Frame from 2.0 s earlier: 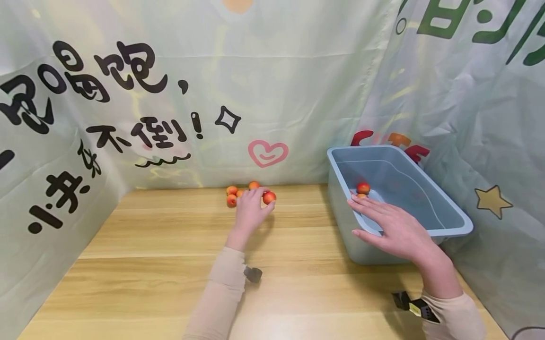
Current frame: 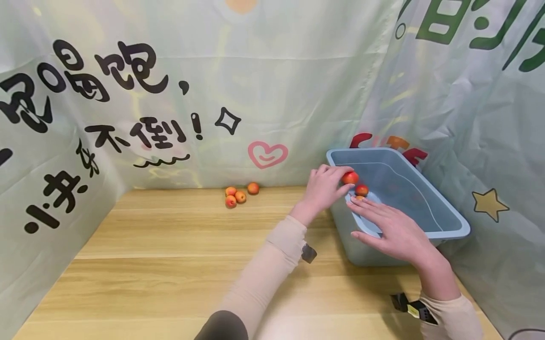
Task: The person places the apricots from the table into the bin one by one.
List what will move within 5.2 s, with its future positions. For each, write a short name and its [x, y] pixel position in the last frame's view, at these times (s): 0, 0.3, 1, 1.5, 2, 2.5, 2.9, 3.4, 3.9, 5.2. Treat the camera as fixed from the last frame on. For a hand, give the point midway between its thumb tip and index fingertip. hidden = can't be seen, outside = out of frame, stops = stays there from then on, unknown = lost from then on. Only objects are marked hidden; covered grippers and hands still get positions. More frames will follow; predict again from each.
red and yellow apricot: [231, 202] [231, 202] [231, 202] [231, 202] [231, 202] [231, 202] [231, 202] [231, 201] [231, 202] [244, 199]
left hand: [359, 179] [358, 181] [343, 189] [322, 193] [290, 191] [264, 191] [247, 192] [240, 197] [239, 200] [252, 198]

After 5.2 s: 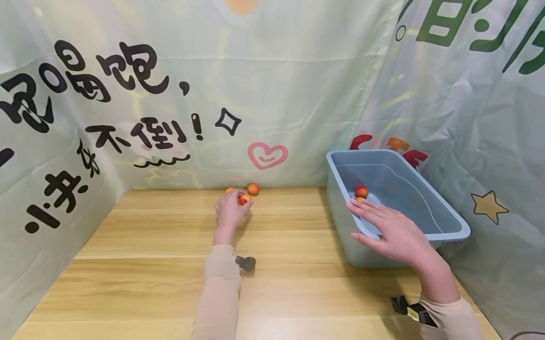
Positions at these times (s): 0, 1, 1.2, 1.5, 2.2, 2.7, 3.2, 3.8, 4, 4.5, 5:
red and yellow apricot: [244, 199] [279, 198] [287, 198] [297, 198] [316, 191] [325, 179] [344, 174] [351, 177] [351, 182] hidden hidden
left hand: [252, 198] [288, 197] [297, 197] [307, 197] [325, 191] [335, 179] [354, 177] [361, 180] [361, 180] [357, 181] [346, 185]

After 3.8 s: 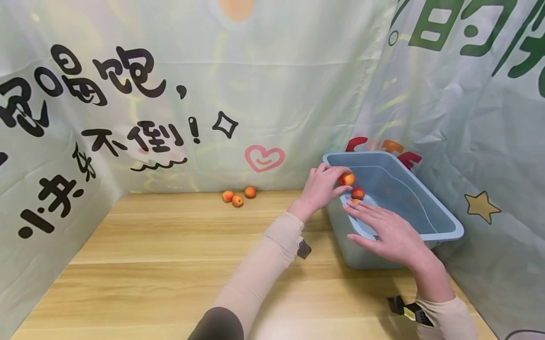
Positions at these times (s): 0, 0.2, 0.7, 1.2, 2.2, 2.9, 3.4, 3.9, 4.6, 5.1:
orange apricot: [238, 200] [238, 200] [238, 200] [238, 200] [238, 200] [238, 200] [238, 200] [238, 200] [241, 202] [248, 205]
left hand: [357, 182] [357, 181] [353, 183] [342, 186] [304, 192] [274, 191] [258, 193] [250, 198] [248, 202] [256, 207]

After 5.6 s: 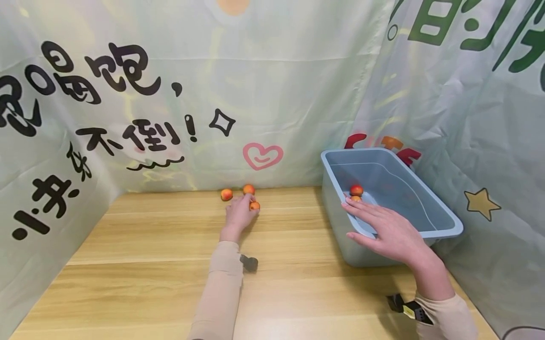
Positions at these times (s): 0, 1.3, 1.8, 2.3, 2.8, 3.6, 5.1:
orange apricot: [255, 206] [277, 202] [292, 196] [305, 193] [316, 184] [336, 172] hidden
left hand: [261, 206] [283, 204] [297, 197] [311, 193] [323, 185] [344, 173] [328, 183]

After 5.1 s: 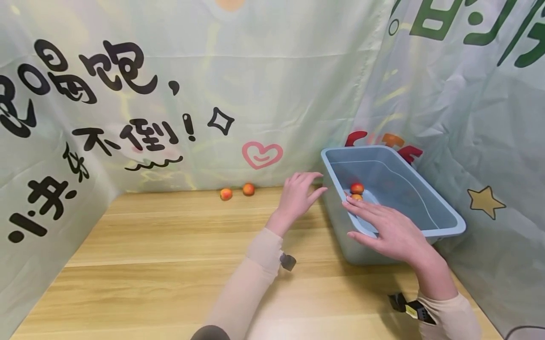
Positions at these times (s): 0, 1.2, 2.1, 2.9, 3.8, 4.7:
orange apricot with red blush: [226, 195] [226, 195] [226, 195] [230, 196] [247, 198] [267, 190]
left hand: [329, 182] [278, 183] [239, 189] [236, 195] [254, 197] [277, 189]

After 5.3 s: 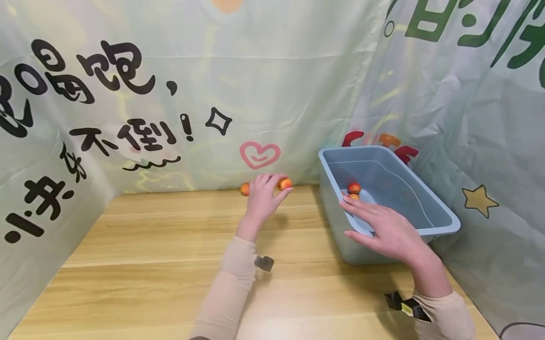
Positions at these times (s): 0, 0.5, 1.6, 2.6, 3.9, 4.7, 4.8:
orange apricot with red blush: [285, 184] [303, 180] [345, 179] hidden hidden hidden hidden
left hand: [294, 184] [312, 180] [354, 180] [338, 183] [280, 185] [258, 188] [257, 188]

